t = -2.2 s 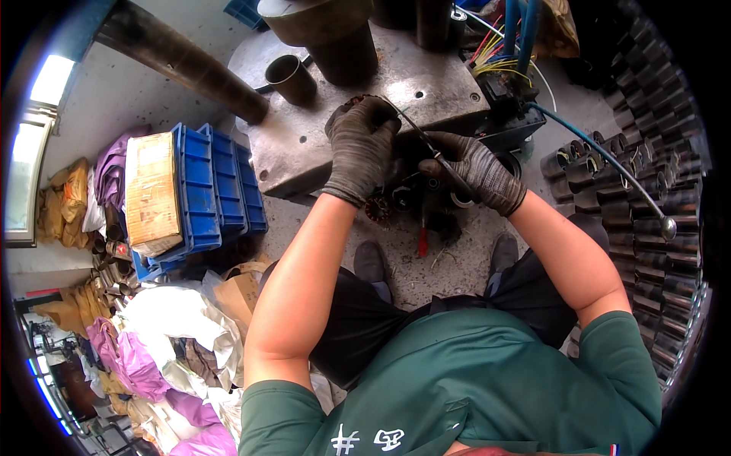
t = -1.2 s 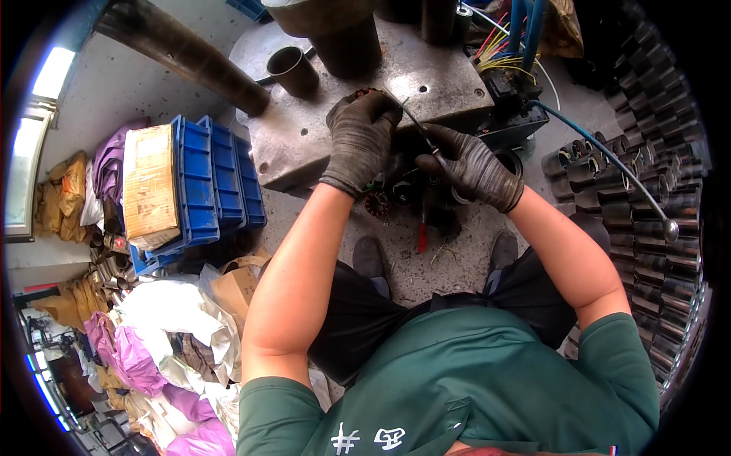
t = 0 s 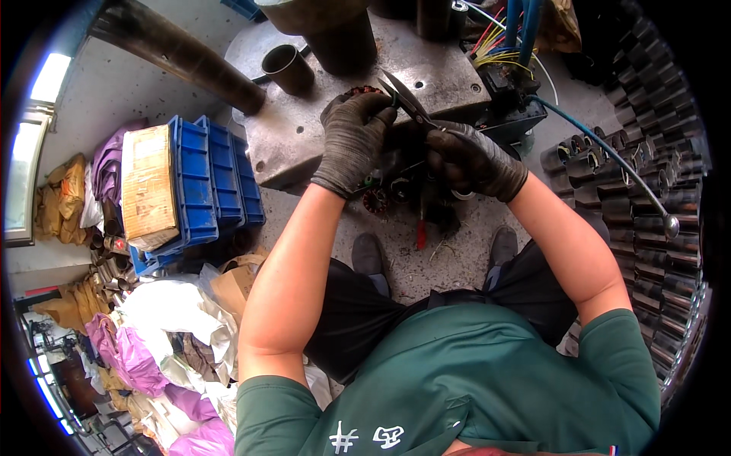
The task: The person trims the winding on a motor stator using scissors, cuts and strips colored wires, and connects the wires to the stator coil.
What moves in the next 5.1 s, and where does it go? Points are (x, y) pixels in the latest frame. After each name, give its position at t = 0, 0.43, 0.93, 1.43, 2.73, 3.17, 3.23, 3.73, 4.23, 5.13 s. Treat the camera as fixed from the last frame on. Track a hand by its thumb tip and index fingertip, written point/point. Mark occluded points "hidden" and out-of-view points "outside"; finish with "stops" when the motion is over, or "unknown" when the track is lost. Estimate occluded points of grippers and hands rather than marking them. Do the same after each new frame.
black metal scissors: (427, 121) (433, 139) (461, 84) (446, 81) stops
copper-wound motor stator: (361, 106) (361, 106) (362, 105) (362, 105) hidden (434, 230) (433, 227) (444, 237) (438, 225) hidden
left hand: (387, 113)/(385, 105) (386, 117)/(383, 105) (392, 117)/(391, 107) (391, 120)/(395, 110) (435, 234)/(435, 227) (419, 215)/(420, 223) (425, 221)/(426, 222) (463, 245)/(461, 230) (453, 216)/(453, 216) (451, 224)/(449, 215)
right hand: (433, 135)/(415, 141) (419, 156)/(408, 136) (451, 93)/(457, 65) (418, 122)/(415, 112) (451, 227)/(453, 235) (508, 219)/(492, 211) (500, 230)/(488, 213) (467, 231)/(474, 219) (475, 189)/(470, 167) (466, 209)/(461, 193)

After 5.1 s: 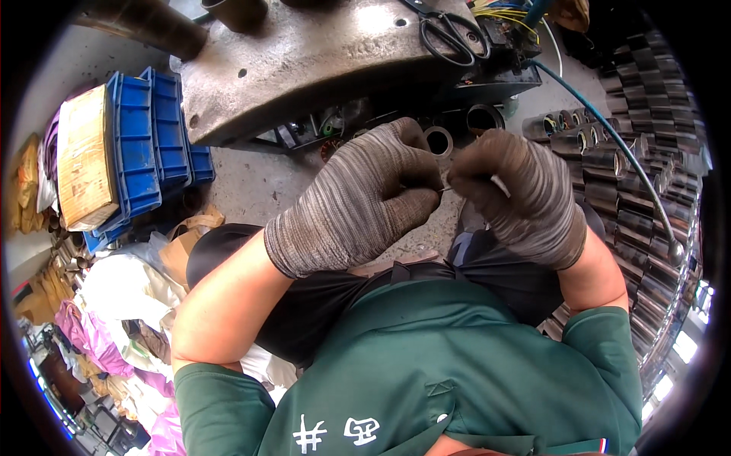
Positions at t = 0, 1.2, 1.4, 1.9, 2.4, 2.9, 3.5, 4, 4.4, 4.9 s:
copper-wound motor stator: hidden hidden (402, 216) (388, 201) (374, 185) (360, 169) (297, 47) stops
left hand: (432, 205)/(430, 192) (426, 212)/(428, 204) (428, 214)/(426, 206) (426, 220)/(430, 204) (425, 225)/(433, 207) (372, 176)/(370, 173) (304, 50)/(312, 41) (276, 33)/(279, 14) (228, 43)/(231, 44) (259, 39)/(262, 23)
right hand: (454, 187)/(451, 168) (457, 184)/(445, 190) (450, 207)/(443, 176) (447, 214)/(452, 198) (467, 215)/(456, 210) (524, 143)/(514, 134) (456, 190)/(438, 178) (448, 207)/(430, 193) (450, 210)/(430, 194) (482, 136)/(476, 131)

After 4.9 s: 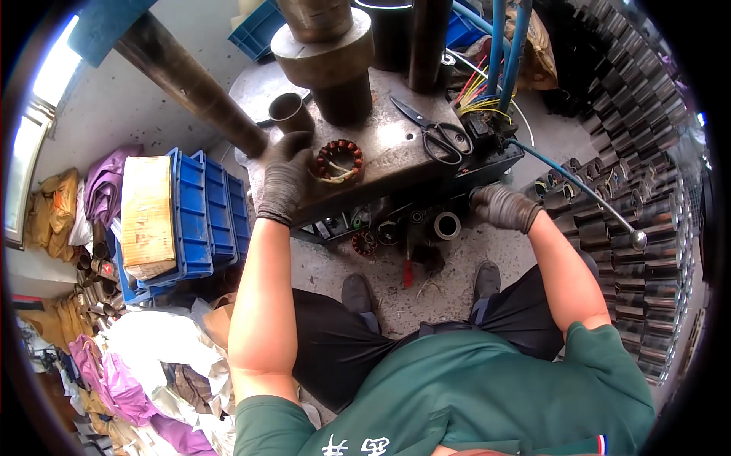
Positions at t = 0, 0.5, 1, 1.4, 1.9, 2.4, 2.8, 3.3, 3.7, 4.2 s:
left hand: (307, 152)/(307, 138) (294, 146)/(297, 142) (295, 142)/(296, 139) (300, 136)/(302, 135) (300, 134)/(298, 130) (292, 140)/(291, 134) (295, 141)/(294, 130) (272, 174)/(274, 159) (274, 175)/(275, 161) (371, 239)/(367, 215)
right hand: (474, 213)/(470, 210) (484, 150)/(482, 147) (451, 88)/(449, 85) (463, 82)/(462, 85) (467, 69)/(468, 66) (485, 149)/(482, 141) (411, 212)/(410, 204) (403, 179)/(408, 168) (405, 215)/(407, 200) (448, 266)/(431, 260)

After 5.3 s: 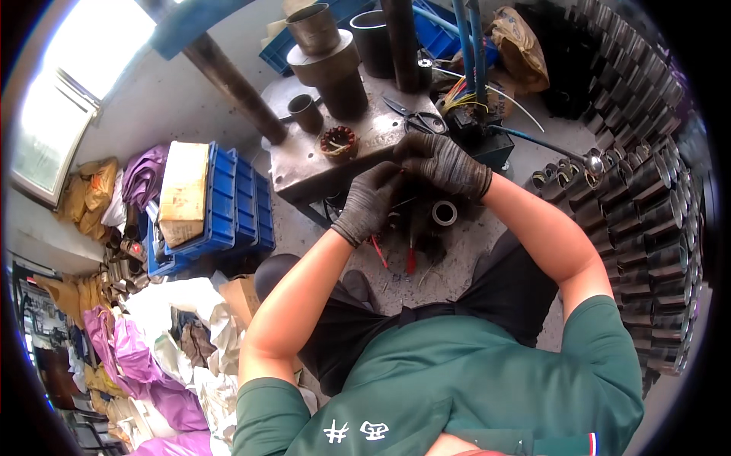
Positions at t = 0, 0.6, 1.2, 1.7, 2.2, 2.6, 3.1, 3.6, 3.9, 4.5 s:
black metal scissors: (415, 117) (414, 118) (441, 156) (435, 204) (438, 205) (445, 197) (432, 201) (430, 198) (430, 196) (426, 189)
red insulated wire: (375, 237) (392, 213) (385, 211) (398, 219) (399, 225) (404, 221) (404, 212) (400, 209) (398, 210) (395, 206)
left hand: (403, 180)/(405, 173) (395, 176)/(408, 178) (382, 172)/(391, 171) (404, 183)/(411, 182) (412, 188)/(417, 191) (403, 187)/(410, 186) (406, 186)/(409, 184) (407, 182)/(410, 182) (405, 181)/(409, 181) (401, 176)/(399, 170)
right hand: (408, 168)/(397, 159) (434, 130)/(433, 117) (442, 173)/(435, 150) (425, 220)/(425, 202) (428, 221)/(431, 212) (433, 213)/(432, 198) (428, 218)/(423, 188) (428, 217)/(423, 188) (429, 215)/(425, 184) (437, 201)/(424, 171)

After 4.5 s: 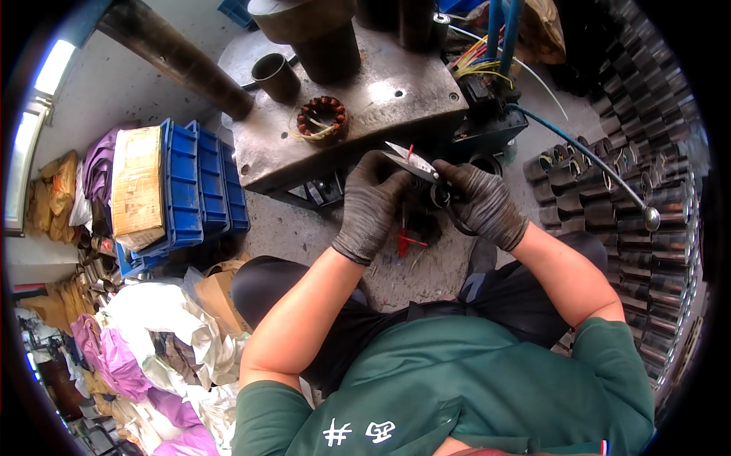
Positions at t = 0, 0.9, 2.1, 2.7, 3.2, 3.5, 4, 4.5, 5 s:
black metal scissors: (437, 184) (426, 186) (420, 196) (424, 199) (461, 162) (453, 99) (432, 92) stops
red insulated wire: (401, 211) (390, 221) (388, 227) (386, 225) (386, 226) (387, 225) (395, 235) (398, 245) (378, 222)
left hand: (410, 171)/(407, 162) (403, 160)/(409, 163) (393, 167)/(403, 168) (393, 162)/(400, 172) (388, 167)/(401, 171) (391, 170)/(404, 172) (410, 212)/(412, 211) (421, 211)/(422, 217) (359, 162)/(369, 173)
right hand: (449, 200)/(437, 162) (438, 213)/(418, 198) (434, 218)/(407, 208) (430, 226)/(408, 199) (464, 183)/(438, 157) (446, 123)/(454, 91) (421, 225)/(427, 206) (439, 206)/(445, 227) (446, 184)/(437, 168)

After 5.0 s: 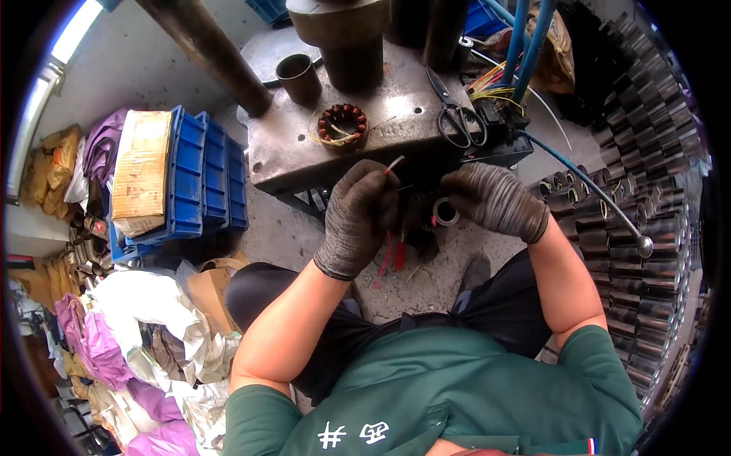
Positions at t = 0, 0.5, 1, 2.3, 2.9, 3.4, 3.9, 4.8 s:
black metal scissors: (455, 113) (452, 111) (452, 160) (441, 122) (444, 113) stops
red insulated wire: (391, 234) (358, 185) hidden hidden (407, 242) (446, 236) (419, 218) (409, 180)
left hand: (379, 174)/(386, 185) (362, 131)/(363, 117) (384, 130)/(380, 125) (376, 133)/(378, 124) (398, 197)/(378, 139) (401, 198)/(415, 181) (347, 144)/(350, 140) (370, 131)/(376, 117)
right hand: (456, 202)/(448, 186) (457, 134)/(461, 107) (445, 181)/(440, 159) (429, 145)/(431, 129) (408, 174)/(386, 169) (419, 202)/(408, 206) (424, 172)/(416, 171) (385, 136)/(378, 132)

